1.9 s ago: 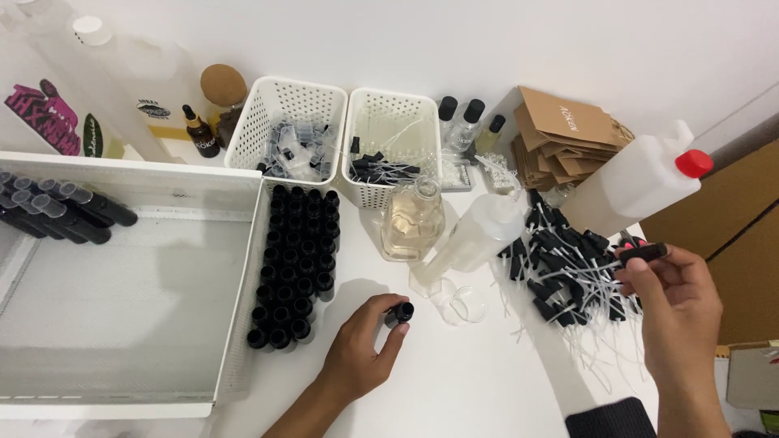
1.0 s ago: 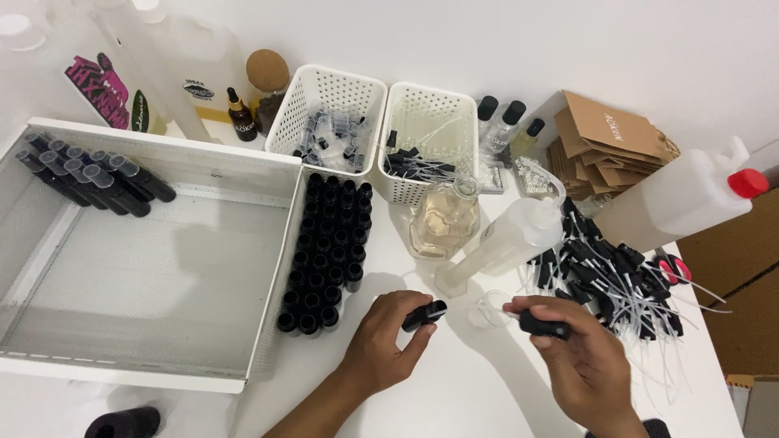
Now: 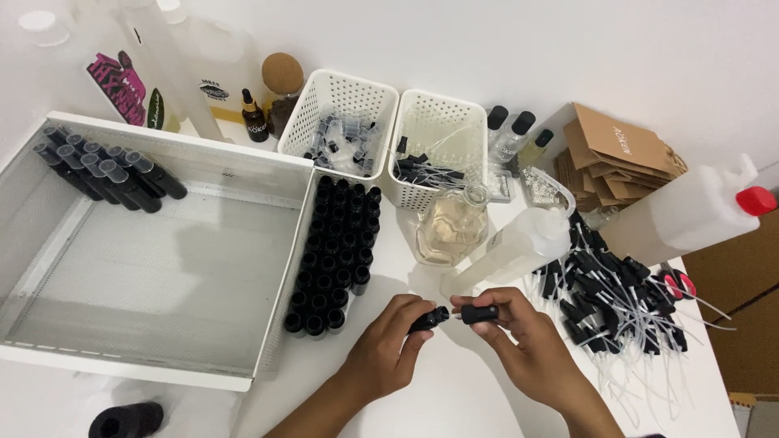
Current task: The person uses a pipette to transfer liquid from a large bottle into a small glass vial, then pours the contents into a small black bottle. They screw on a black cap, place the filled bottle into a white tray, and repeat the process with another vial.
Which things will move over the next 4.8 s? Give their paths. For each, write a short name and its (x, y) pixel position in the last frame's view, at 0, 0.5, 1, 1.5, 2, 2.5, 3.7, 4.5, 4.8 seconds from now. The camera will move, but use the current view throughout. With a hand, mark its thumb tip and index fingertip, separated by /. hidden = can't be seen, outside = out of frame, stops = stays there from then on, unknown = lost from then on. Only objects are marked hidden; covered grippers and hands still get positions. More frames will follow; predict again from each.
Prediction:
black spray pump with dip tube: (478, 314) (461, 313) (454, 313) (453, 309) (448, 307) (447, 313) (457, 328) (451, 329) (460, 328)
left hand: (424, 330)/(432, 305) (426, 334)/(433, 308) (427, 332)/(432, 308) (428, 332)/(432, 307) (425, 332)/(427, 303) (431, 328)/(429, 309) (442, 343)/(440, 324) (437, 341)/(435, 314) (435, 346)/(450, 315)
right hand: (477, 325)/(477, 308) (463, 320)/(457, 304) (454, 325)/(450, 306) (440, 313)/(466, 325) (441, 319)/(439, 308) (432, 316)/(468, 334) (440, 329)/(453, 324) (441, 345)/(439, 314) (454, 338)/(449, 316)

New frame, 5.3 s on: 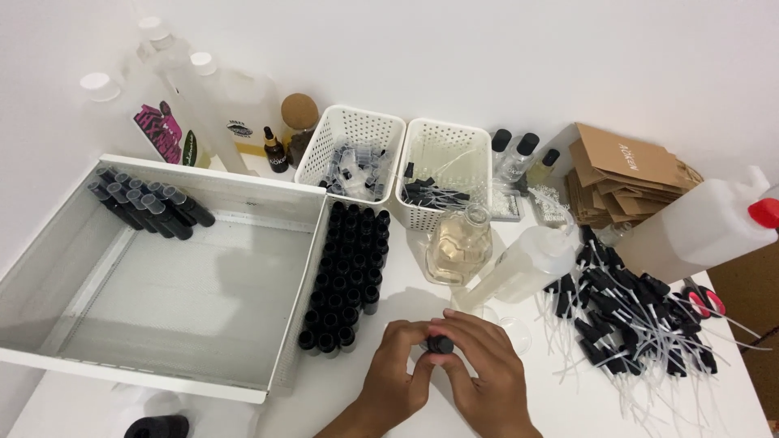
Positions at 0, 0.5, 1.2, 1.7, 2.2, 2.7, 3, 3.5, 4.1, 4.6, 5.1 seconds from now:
small black bottle: (435, 346) (446, 356) (458, 379) (459, 364) (451, 386) (447, 361) (444, 354) (448, 350) (457, 364) (455, 390) (475, 393)
black spray pump with dip tube: (444, 346) (454, 337) (466, 340) (473, 351) (437, 361) (429, 347) (429, 345) (431, 339) (442, 331) (438, 362) (461, 369)
clear plastic cap: hidden hidden hidden hidden hidden hidden hidden hidden (423, 357) (448, 383) (482, 392)
left hand: (430, 352)/(436, 329) (444, 366)/(453, 346) (451, 376)/(471, 380) (453, 370)/(471, 356) (430, 346)/(431, 327) (328, 184)/(343, 174) (330, 161)/(333, 160) (345, 166)/(348, 163) (421, 358)/(409, 338) (433, 381)/(437, 368) (472, 393)/(476, 386)
right hand: (438, 347)/(433, 328) (455, 355)/(429, 322) (467, 359)/(433, 332) (469, 364)/(443, 354) (448, 390)/(432, 371) (430, 355)/(422, 333) (427, 353)/(420, 333) (430, 351)/(424, 330) (448, 352)/(438, 323) (457, 374)/(416, 361) (472, 367)/(448, 379)

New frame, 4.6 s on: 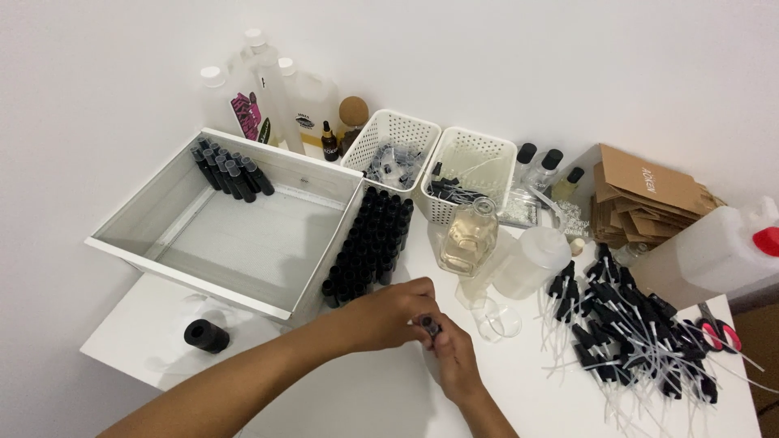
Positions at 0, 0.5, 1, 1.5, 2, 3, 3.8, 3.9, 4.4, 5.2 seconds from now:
small black bottle: (435, 336) (452, 345) (439, 330) (250, 188) (250, 182) hidden hidden hidden (254, 187) (254, 187)
black spray pump with dip tube: (431, 325) (451, 337) (440, 321) (242, 169) hidden hidden hidden hidden hidden hidden
clear plastic cap: (427, 322) (452, 335) (440, 318) (240, 166) hidden hidden hidden hidden (245, 174) (245, 174)
left hand: (424, 338)/(429, 328) (455, 353)/(459, 348) (438, 335)/(449, 326) (245, 177)/(249, 170) (235, 175)/(249, 171) (247, 167)/(262, 165) (246, 160)/(263, 159) (250, 159)/(265, 156) (344, 280)/(363, 270) (452, 289)/(454, 264)
right hand: (443, 333)/(414, 324) (462, 338)/(441, 348) (484, 346)/(429, 317) (448, 327)/(414, 320) (443, 325)/(411, 324) (442, 323)/(409, 326) (441, 323)/(408, 328) (440, 322)/(407, 328) (432, 328)/(409, 330) (546, 320)/(550, 310)

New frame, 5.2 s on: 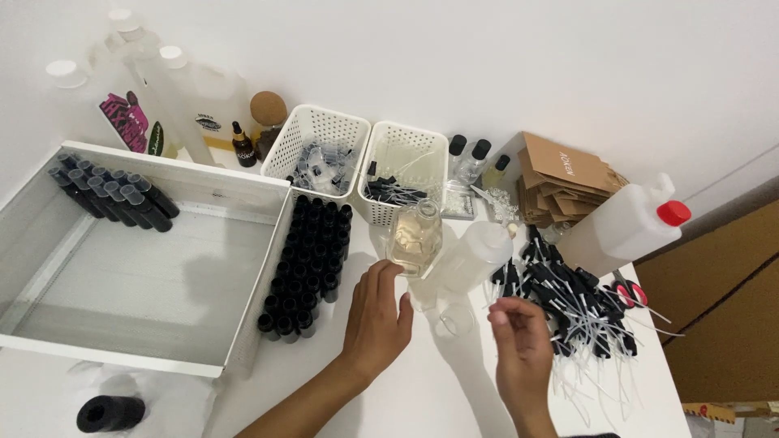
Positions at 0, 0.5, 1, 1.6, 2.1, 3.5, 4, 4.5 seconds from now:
plastic graduated cylinder: (438, 275) (439, 270) (414, 288) (404, 286) (401, 294) (407, 290) (414, 287) (421, 285)
clear glass bottle: (415, 238) (415, 238) (415, 238) (415, 238) (412, 237) (467, 295) (511, 292) (491, 290)
small glass beaker: (452, 320) (452, 320) (446, 331) (458, 373) stops
left hand: (403, 297)/(401, 271) (399, 316)/(396, 291) (397, 318)/(394, 301) (386, 317)/(388, 294) (383, 324)/(384, 302) (389, 320)/(389, 290) (391, 319)/(391, 293) (393, 319)/(394, 298)
right hand: (498, 316)/(500, 304) (436, 275)/(447, 256) (444, 346)/(446, 307) (465, 342)/(475, 292) (402, 250)/(399, 234) (438, 323)/(474, 273) (495, 324)/(523, 261) (473, 324)/(463, 262)

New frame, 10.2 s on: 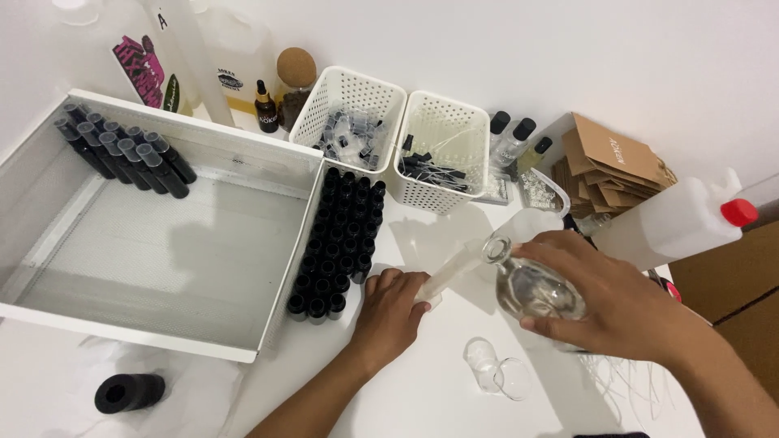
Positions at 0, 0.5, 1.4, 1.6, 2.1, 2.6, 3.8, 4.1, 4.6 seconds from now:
plastic graduated cylinder: (449, 273) (451, 272) (451, 271) (451, 271) (443, 286) (434, 294) (442, 273) stops
clear glass bottle: (538, 287) (542, 289) (544, 285) (541, 287) (503, 290) (455, 256) (456, 222) stops
plastic squeeze wash bottle: (531, 226) (531, 226) (531, 226) (531, 226) (531, 226) (531, 226) (531, 226) (533, 240) (584, 285)
left hand: (424, 306)/(428, 283) (423, 306)/(427, 285) (423, 306)/(427, 286) (423, 305)/(427, 285) (409, 319)/(412, 305) (401, 325)/(407, 308) (420, 308)/(425, 280) stops
right hand: (532, 325)/(517, 252) (531, 324)/(515, 254) (532, 321)/(512, 249) (534, 323)/(514, 248) (492, 330)/(493, 260) (450, 288)/(470, 222) (560, 250)/(604, 237) (494, 254)/(554, 226) (568, 318)/(598, 252)

